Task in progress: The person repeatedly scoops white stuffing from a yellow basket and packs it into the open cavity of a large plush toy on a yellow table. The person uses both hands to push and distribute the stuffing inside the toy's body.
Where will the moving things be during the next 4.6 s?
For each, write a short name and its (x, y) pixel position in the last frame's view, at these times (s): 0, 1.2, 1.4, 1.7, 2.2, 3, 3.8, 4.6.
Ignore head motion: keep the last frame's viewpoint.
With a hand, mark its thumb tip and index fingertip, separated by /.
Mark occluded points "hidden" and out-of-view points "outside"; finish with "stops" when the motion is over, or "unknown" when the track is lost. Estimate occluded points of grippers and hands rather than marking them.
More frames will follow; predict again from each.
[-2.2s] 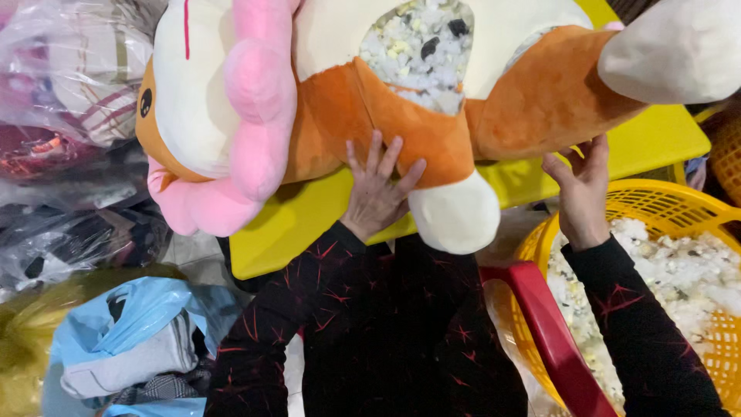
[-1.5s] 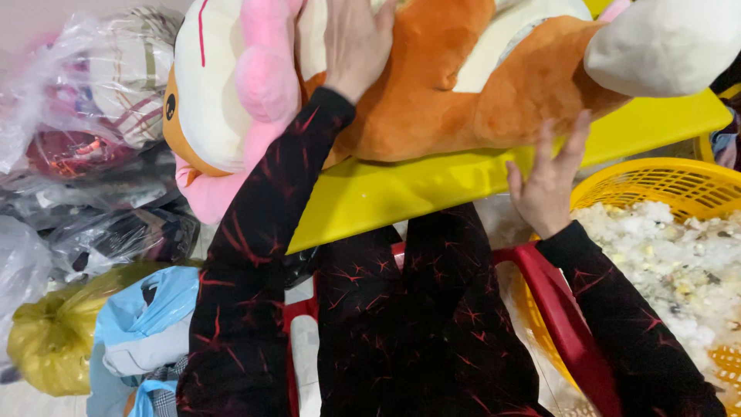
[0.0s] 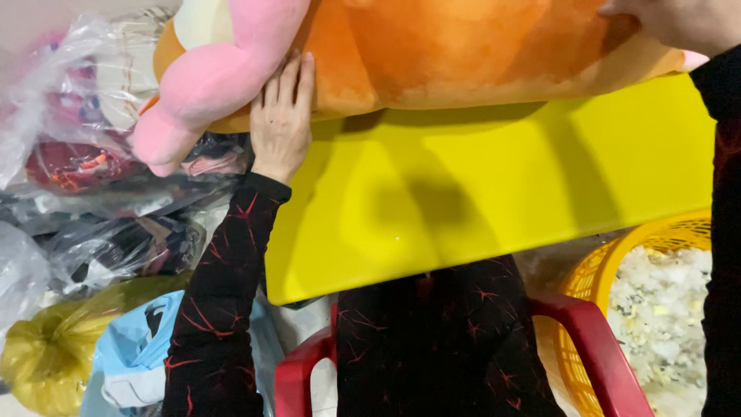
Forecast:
large orange and white plush lion with pink mane: (382, 46) (437, 117) (448, 140) (433, 133) (436, 144) (413, 121) (426, 130) (376, 96)
left hand: (297, 103)/(304, 56) (545, 164)/(528, 96) (544, 236)/(545, 190) (494, 248)/(488, 258) (462, 290)/(467, 292) (488, 176)/(474, 165) (438, 79)/(430, 30) (730, 340)/outside
right hand: (606, 13)/(616, 6) (606, 239)/(588, 221) (614, 246)/(595, 228) (598, 233)/(590, 208) (507, 213)/(479, 171) (507, 134)/(510, 109) (505, 79)/(503, 64) (710, 345)/(726, 320)

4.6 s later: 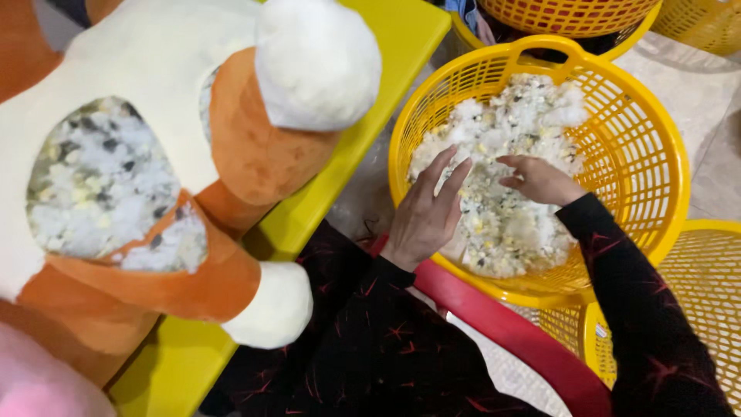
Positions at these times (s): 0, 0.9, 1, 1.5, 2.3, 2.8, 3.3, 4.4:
large orange and white plush lion with pink mane: (98, 185) (98, 185) (98, 185) (98, 185) (144, 190) (141, 160) (160, 184) (139, 184)
handful of white stuffing: hidden (520, 149) (535, 150) (494, 188) (116, 156) hidden hidden hidden
left hand: (454, 201)/(463, 164) (474, 186)/(462, 149) (484, 186)/(464, 144) (404, 175)/(429, 147) (186, 200)/(123, 151) (94, 153)/(63, 127) (148, 200)/(87, 150) (162, 178)/(139, 148)
right hand: (501, 183)/(500, 156) (518, 162)/(514, 151) (535, 164)/(527, 155) (528, 203)/(510, 183) (164, 165)/(87, 122) (165, 132)/(153, 119) (180, 151)/(123, 107) (162, 169)/(114, 141)

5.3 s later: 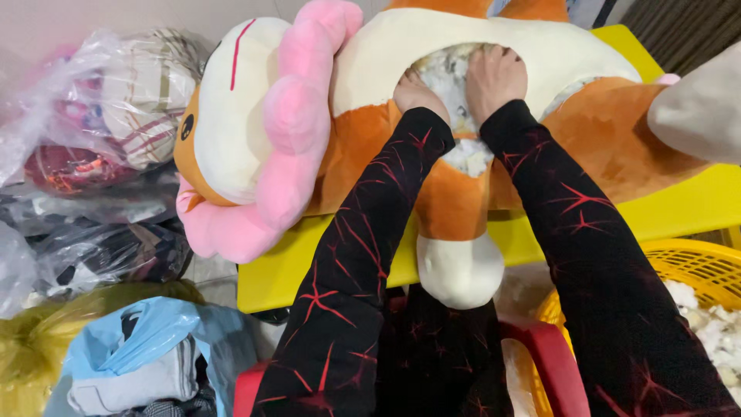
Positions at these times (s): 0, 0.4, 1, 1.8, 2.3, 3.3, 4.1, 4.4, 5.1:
large orange and white plush lion with pink mane: (399, 110) (400, 144) (398, 108) (401, 127) (393, 113) (393, 113) (393, 113) (393, 113) (407, 117)
handful of white stuffing: hidden hidden hidden hidden hidden (621, 344) (687, 339) (605, 196) (466, 82)
left hand: (415, 92)/(406, 61) (445, 145)/(442, 132) (438, 103)/(416, 74) (448, 129)/(455, 108) (503, 158)/(512, 129) (635, 338)/(650, 322) (677, 338)/(701, 305) (589, 195)/(607, 169) (452, 122)/(461, 87)
right hand: (482, 73)/(489, 58) (489, 134)/(472, 94) (483, 77)/(495, 53) (506, 119)/(491, 84) (677, 319)/(680, 277) (611, 356)/(610, 347) (703, 342)/(697, 296) (587, 219)/(613, 166) (469, 120)/(473, 81)

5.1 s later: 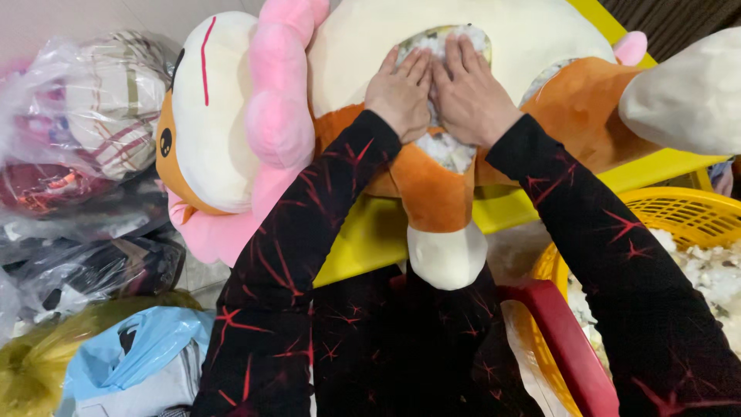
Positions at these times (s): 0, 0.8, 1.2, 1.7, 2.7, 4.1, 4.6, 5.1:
large orange and white plush lion with pink mane: (376, 98) (386, 91) (390, 89) (376, 91) stops
left hand: (424, 100)/(430, 61) (414, 80)/(414, 74) (453, 105)/(455, 95) (438, 135)/(452, 110) (601, 341)/(613, 327) (712, 381)/outside (702, 312)/(718, 304) outside
right hand: (440, 96)/(441, 54) (465, 74)/(455, 35) (577, 174)/(582, 102) (675, 282)/(681, 242) (651, 334)/(666, 307) (730, 347)/(725, 318) outside (735, 322)/outside

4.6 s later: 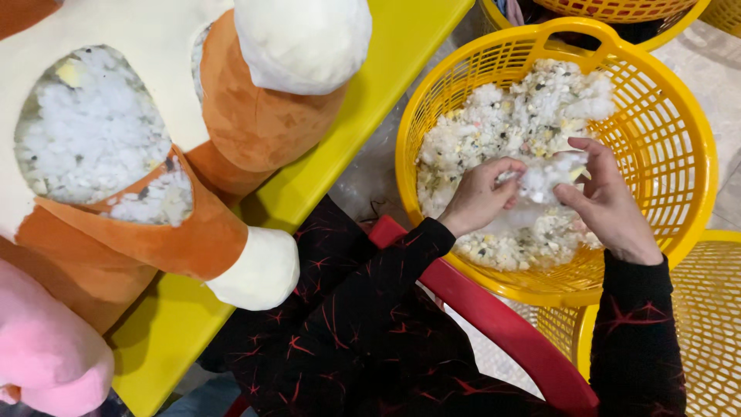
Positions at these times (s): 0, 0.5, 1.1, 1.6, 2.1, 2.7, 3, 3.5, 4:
large orange and white plush lion with pink mane: (81, 151) (81, 151) (81, 151) (83, 157) (103, 139) (95, 150) (132, 119) (159, 121) (105, 145)
handful of white stuffing: (544, 180) (533, 168) (18, 129) (122, 120) hidden hidden hidden hidden hidden
left hand: (515, 185)/(525, 169) (522, 174)/(520, 146) (42, 133)/(1, 105) (107, 129)/(106, 119) (128, 108)/(131, 109) (141, 139)/(113, 94) (166, 86)/(146, 64) (170, 110)/(162, 101) (140, 131)/(146, 117)
right hand: (553, 192)/(568, 146) (509, 202)/(557, 130) (82, 160)/(17, 110) (130, 125)/(124, 113) (166, 149)/(231, 127) (159, 131)/(111, 87) (176, 94)/(152, 53) (207, 66)/(218, 62) (154, 95)/(131, 86)

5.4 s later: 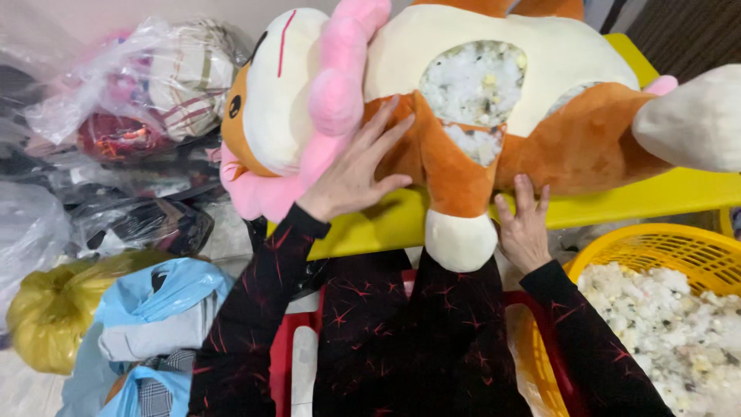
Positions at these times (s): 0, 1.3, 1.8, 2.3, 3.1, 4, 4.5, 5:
large orange and white plush lion with pink mane: (423, 104) (425, 58) (453, 25) (457, 25) (438, 108) (438, 108) (434, 115) (440, 115)
left hand: (406, 184)/(408, 120) outside (437, 61)/outside (423, 52)/outside outside (475, 21)/(456, 29) (463, 19)/(460, 1) (463, 18)/(456, 17)
right hand: (496, 216)/(498, 196) (530, 118)/(555, 57) unknown

